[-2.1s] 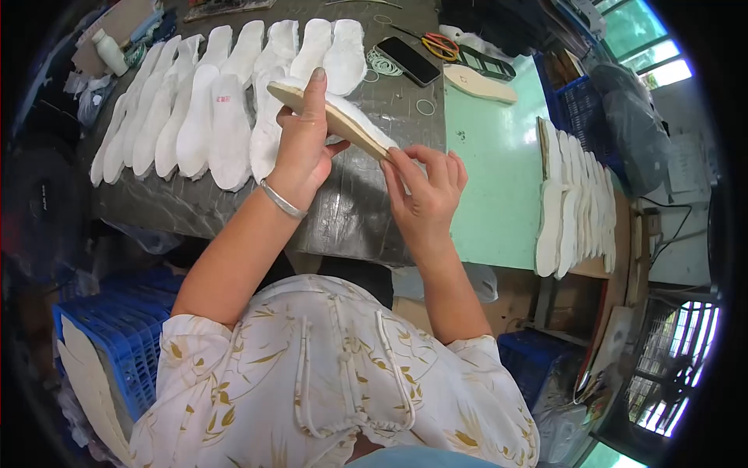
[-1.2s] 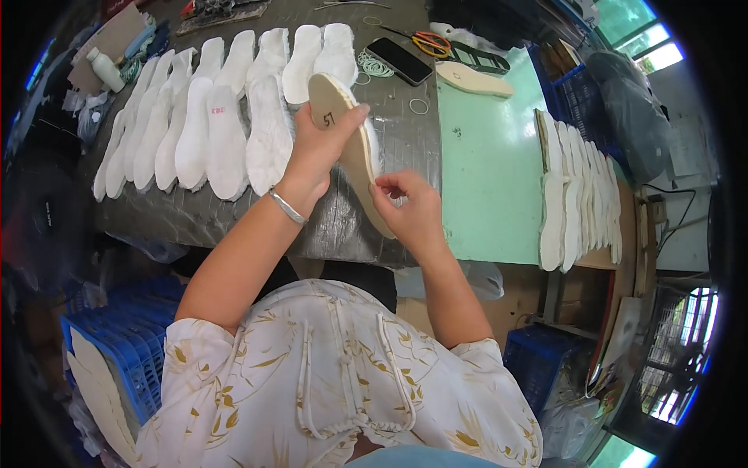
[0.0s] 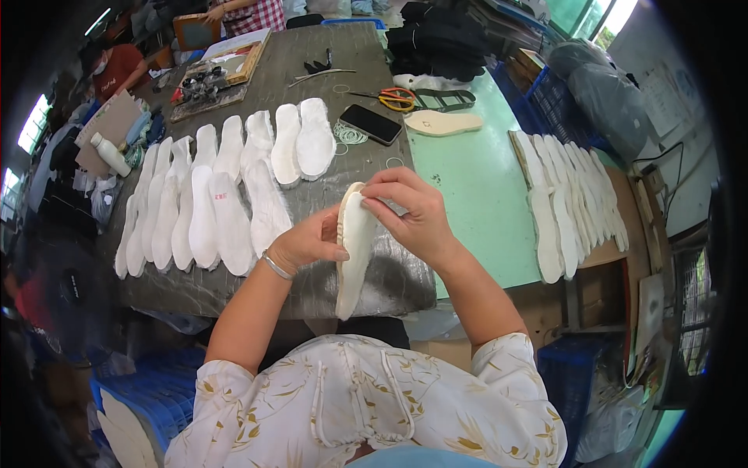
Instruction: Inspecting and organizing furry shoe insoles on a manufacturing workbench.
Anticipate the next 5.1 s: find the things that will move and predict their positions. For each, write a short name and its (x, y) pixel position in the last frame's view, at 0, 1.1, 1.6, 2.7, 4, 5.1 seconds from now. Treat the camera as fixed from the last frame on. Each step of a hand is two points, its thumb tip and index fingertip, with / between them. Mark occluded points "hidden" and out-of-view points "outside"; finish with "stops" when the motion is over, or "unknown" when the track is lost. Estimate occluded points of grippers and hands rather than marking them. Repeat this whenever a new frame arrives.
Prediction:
fur-lined beige foam insole: (354, 246) (337, 248) (355, 262) (324, 226) (355, 227) (366, 226)
left hand: (345, 260)/(367, 208) (349, 183)/(347, 195) (353, 197)/(354, 213) (316, 157)/(318, 170) (337, 179)/(341, 173) (346, 194)/(366, 190)
right hand: (369, 203)/(367, 192) (359, 198)/(359, 196) (366, 215)/(363, 212) (373, 247)/(371, 237) (403, 189)/(404, 182) (379, 176)/(379, 171)

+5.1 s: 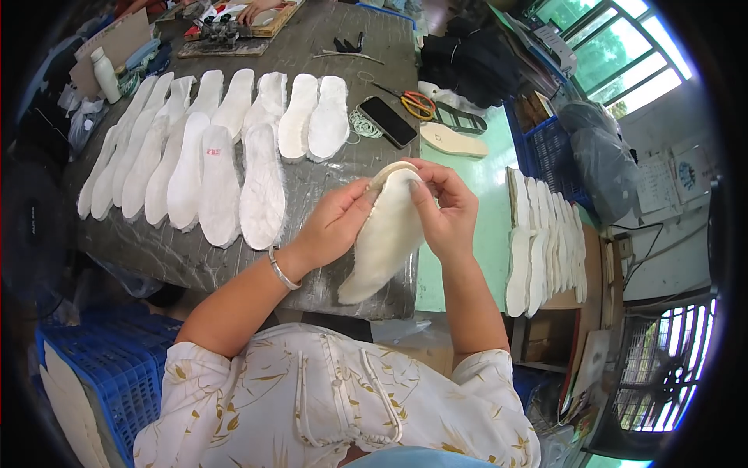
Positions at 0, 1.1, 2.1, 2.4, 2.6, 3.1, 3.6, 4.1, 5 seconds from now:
fur-lined beige foam insole: (383, 232) (379, 237) (352, 251) (355, 252) (348, 236) (371, 252) (403, 256) (407, 257) (413, 262)
left hand: (373, 194)/(391, 194) (373, 213)/(384, 188) (378, 185)/(407, 197) (381, 190)/(393, 208) (348, 163)/(359, 180) (377, 185)/(403, 218) (366, 293)/(395, 278) (385, 290)/(397, 268) (366, 283)/(386, 262)
right hand: (411, 185)/(412, 180) (409, 203)/(420, 193) (405, 227)/(402, 222) (399, 229)/(397, 225) (385, 292)/(383, 293) (417, 217)/(418, 208) (465, 223)/(465, 216) (476, 238)/(478, 234) (468, 249)/(471, 242)

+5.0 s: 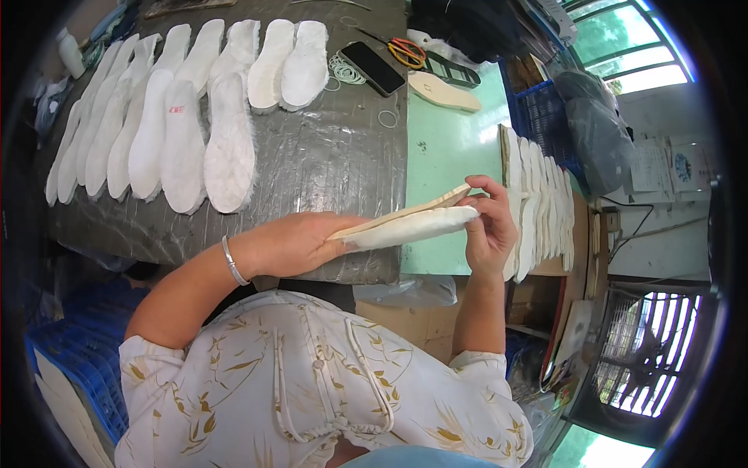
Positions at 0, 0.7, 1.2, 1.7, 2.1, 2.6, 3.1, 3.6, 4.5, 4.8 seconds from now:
fur-lined beige foam insole: (400, 225) (396, 231) (397, 229) (376, 214) (366, 211) (364, 215) (354, 193) (356, 185) (326, 155) (327, 159)
left hand: (346, 248)/(368, 224) (371, 236)/(387, 225) (385, 244)/(396, 208) (371, 203)/(374, 189) (358, 203)/(363, 188) (356, 208)/(362, 185) (368, 155)/(373, 143) (356, 149)/(365, 136) (291, 103)/(317, 105) (279, 94)/(305, 87)
right hand: (463, 212)/(467, 204) (438, 227)/(441, 216) (429, 222)/(432, 214) (414, 222)/(434, 193) (409, 207)/(410, 196) (407, 204)/(415, 199) (396, 205)/(409, 192) (405, 188)/(420, 186) (367, 192)/(374, 169) (376, 198)/(376, 179)

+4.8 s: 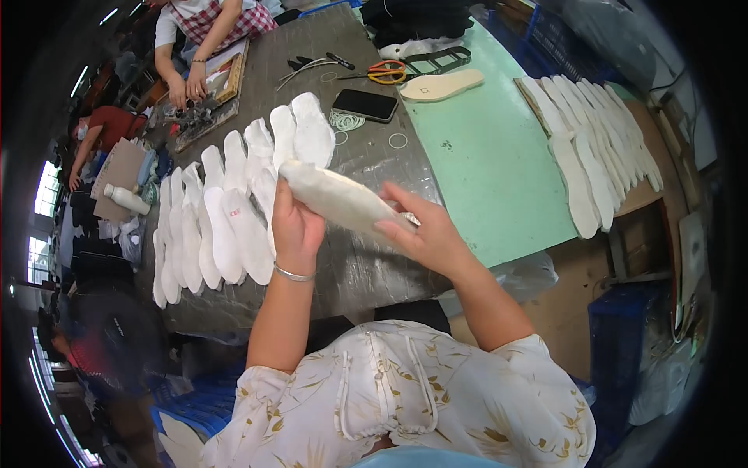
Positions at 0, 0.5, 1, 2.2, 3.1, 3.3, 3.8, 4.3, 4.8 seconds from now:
fur-lined beige foam insole: (346, 204) (365, 203) (365, 191) (481, 163) (431, 86) (437, 89) stops
white furry insole: (264, 197) (264, 197) (264, 197) (264, 197) (264, 197) (264, 197) (264, 197) (229, 235) (201, 188)
left hand: (280, 177)/(296, 162) (297, 177)/(309, 168) (316, 190)/(323, 183) (331, 199)/(331, 191) (360, 252)/(359, 234) (345, 248)/(340, 228) (303, 284)/(299, 276) (276, 279)/(270, 271) (277, 276)/(271, 270)
right hand: (383, 219)/(382, 202) (423, 226)/(411, 220) (405, 224)/(406, 198) (522, 170)/(535, 152) (460, 85)/(445, 71) (444, 99)/(440, 85) (327, 273)/(325, 261) (285, 230)/(290, 225) (211, 153)/(211, 146)

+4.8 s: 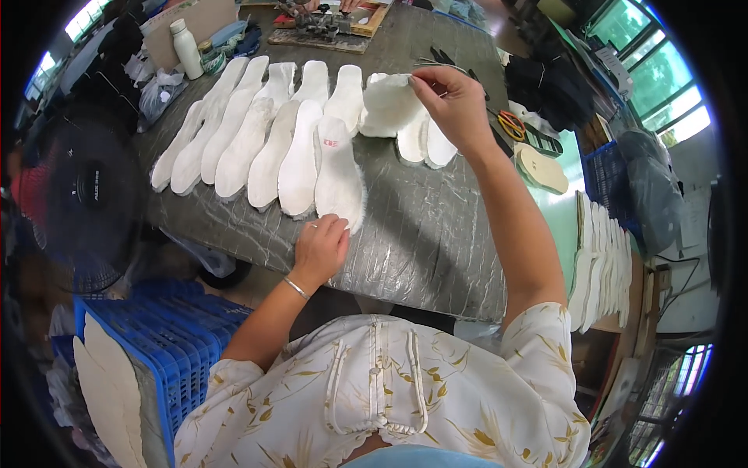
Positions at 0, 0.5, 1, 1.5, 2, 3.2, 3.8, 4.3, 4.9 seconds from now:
white furry insole: (389, 105) (389, 170) (393, 94) (425, 75) (445, 252) stops
left hand: (345, 235)/(346, 227) (360, 177)/(365, 167) (362, 158)/(367, 147) (357, 153)/(359, 145) (394, 196)/(392, 178) (364, 273)/(379, 257) (337, 276)/(347, 260) (219, 250)/(259, 224) (342, 247)/(385, 234)
right hand: (415, 84)/(415, 77) (435, 190)/(437, 186) (417, 46)/(417, 50) (465, 95)/(464, 86) (508, 290)/(507, 276) (401, 273)/(393, 246) (343, 236)/(337, 236) (430, 218)/(427, 222) (407, 247)/(401, 236)

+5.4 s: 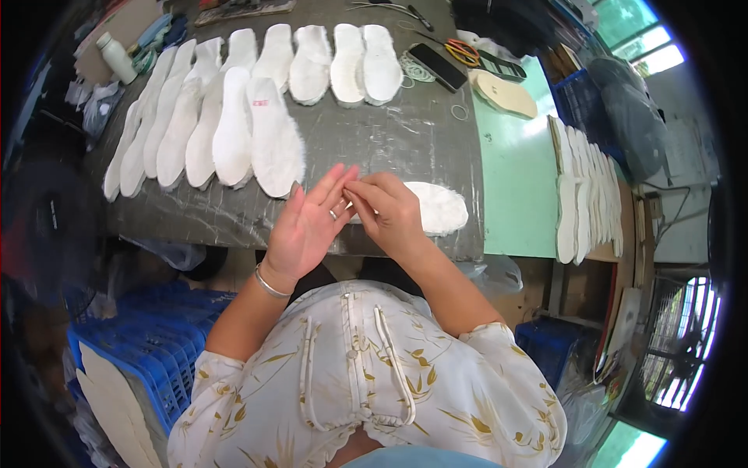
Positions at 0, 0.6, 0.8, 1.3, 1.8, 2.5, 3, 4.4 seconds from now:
fanned stack of beige foam insoles: (117, 407) (117, 407) (117, 407) (117, 407) (117, 407) (127, 433) (109, 428) (133, 404)
left hand: (292, 181)/(345, 167) (322, 231)/(295, 181) (269, 251)/(242, 223) (154, 438)/(142, 443) outside outside outside outside
right hand: (353, 194)/(352, 183) (507, 302)/(531, 274) (515, 204)/(520, 197) (235, 234)/(212, 224) (121, 386)/(122, 367) (102, 386)/(98, 371) (85, 388)/(80, 380) (128, 348)/(121, 339)

